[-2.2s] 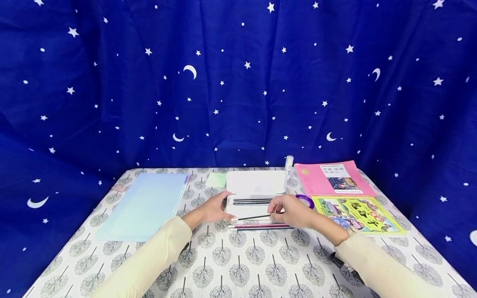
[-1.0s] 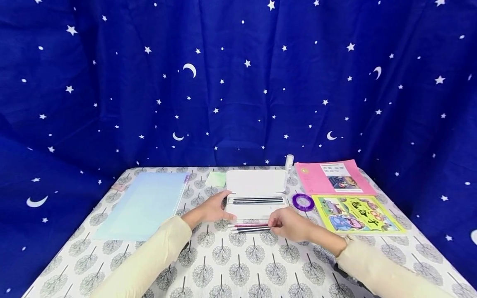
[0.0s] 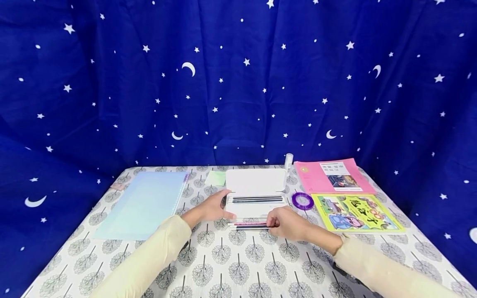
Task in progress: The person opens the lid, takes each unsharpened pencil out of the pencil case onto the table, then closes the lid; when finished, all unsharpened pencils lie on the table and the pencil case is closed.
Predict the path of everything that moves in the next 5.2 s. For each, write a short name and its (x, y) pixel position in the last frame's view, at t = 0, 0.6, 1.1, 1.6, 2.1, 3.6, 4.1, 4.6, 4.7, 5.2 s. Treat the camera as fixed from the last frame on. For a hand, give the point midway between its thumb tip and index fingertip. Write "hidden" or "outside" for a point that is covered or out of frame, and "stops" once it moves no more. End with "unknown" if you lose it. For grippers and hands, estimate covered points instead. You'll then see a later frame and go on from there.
teal pencil: (257, 201) (257, 201) (257, 201) (257, 201) (257, 201) (258, 200) (262, 206) (262, 218) (262, 221) (262, 228)
right hand: (277, 231) (276, 224) (272, 205) (272, 204) (270, 203) (271, 203) (277, 209) (279, 220) (280, 222) (279, 228)

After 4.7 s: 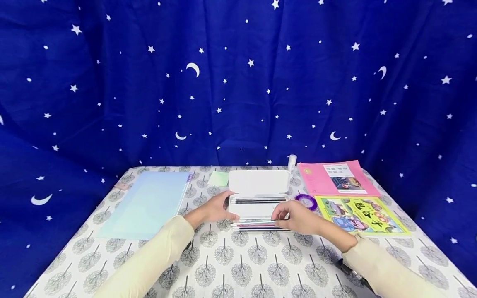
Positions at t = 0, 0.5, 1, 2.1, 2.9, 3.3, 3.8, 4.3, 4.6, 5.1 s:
teal pencil: (265, 222) (265, 229) stops
right hand: (283, 223) (283, 229) (281, 231) (283, 234) (282, 231) (280, 223) (277, 208) stops

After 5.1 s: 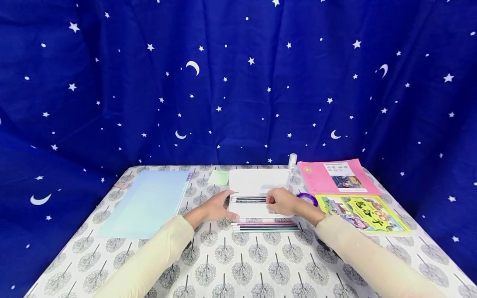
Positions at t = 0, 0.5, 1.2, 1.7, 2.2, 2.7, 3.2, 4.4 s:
dark green pencil: (261, 202) (261, 202) (262, 202) (265, 204) (267, 211) (266, 222) (266, 229) (268, 233)
right hand: (275, 207) (274, 204) (275, 205) (278, 206) (281, 212) (282, 224) (284, 230) (282, 235)

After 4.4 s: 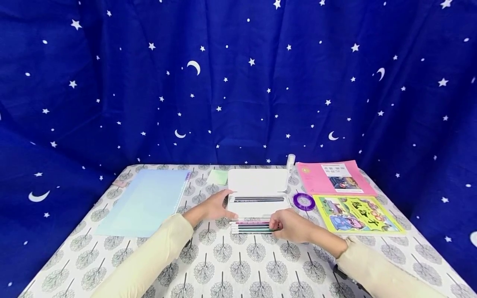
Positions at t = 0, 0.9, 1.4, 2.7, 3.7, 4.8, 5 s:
dark blue pencil: (259, 201) (259, 201) (259, 201) (259, 201) (262, 200) (266, 222) (266, 227)
right hand: (280, 234) (277, 209) (277, 200) (271, 202) (276, 202) (285, 223) (285, 228)

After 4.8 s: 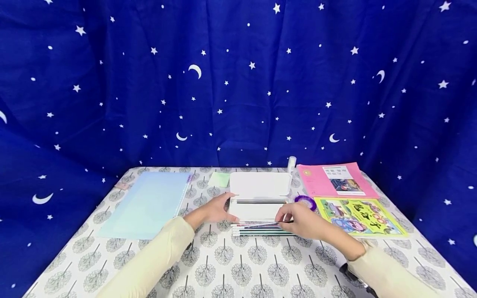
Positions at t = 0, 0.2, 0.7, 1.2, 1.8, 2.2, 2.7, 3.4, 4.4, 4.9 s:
dark blue pencil: (267, 224) (267, 229) (267, 234) (268, 235) stops
right hand: (286, 225) (286, 230) (283, 236) (281, 238) (279, 239) (278, 240) (279, 239) (281, 222) (275, 203) (272, 204)

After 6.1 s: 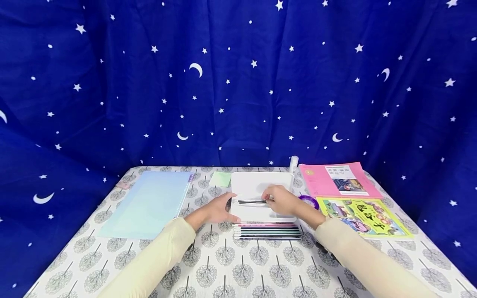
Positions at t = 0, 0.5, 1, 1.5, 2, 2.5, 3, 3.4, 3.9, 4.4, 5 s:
black striped pencil: (265, 201) (266, 204) (269, 209) (270, 221) (269, 232) (270, 237) (270, 237) (270, 238) stops
right hand: (273, 201) (273, 205) (279, 211) (282, 223) (282, 234) (282, 240) (281, 240) (280, 242) (280, 242) (280, 240) (280, 227)

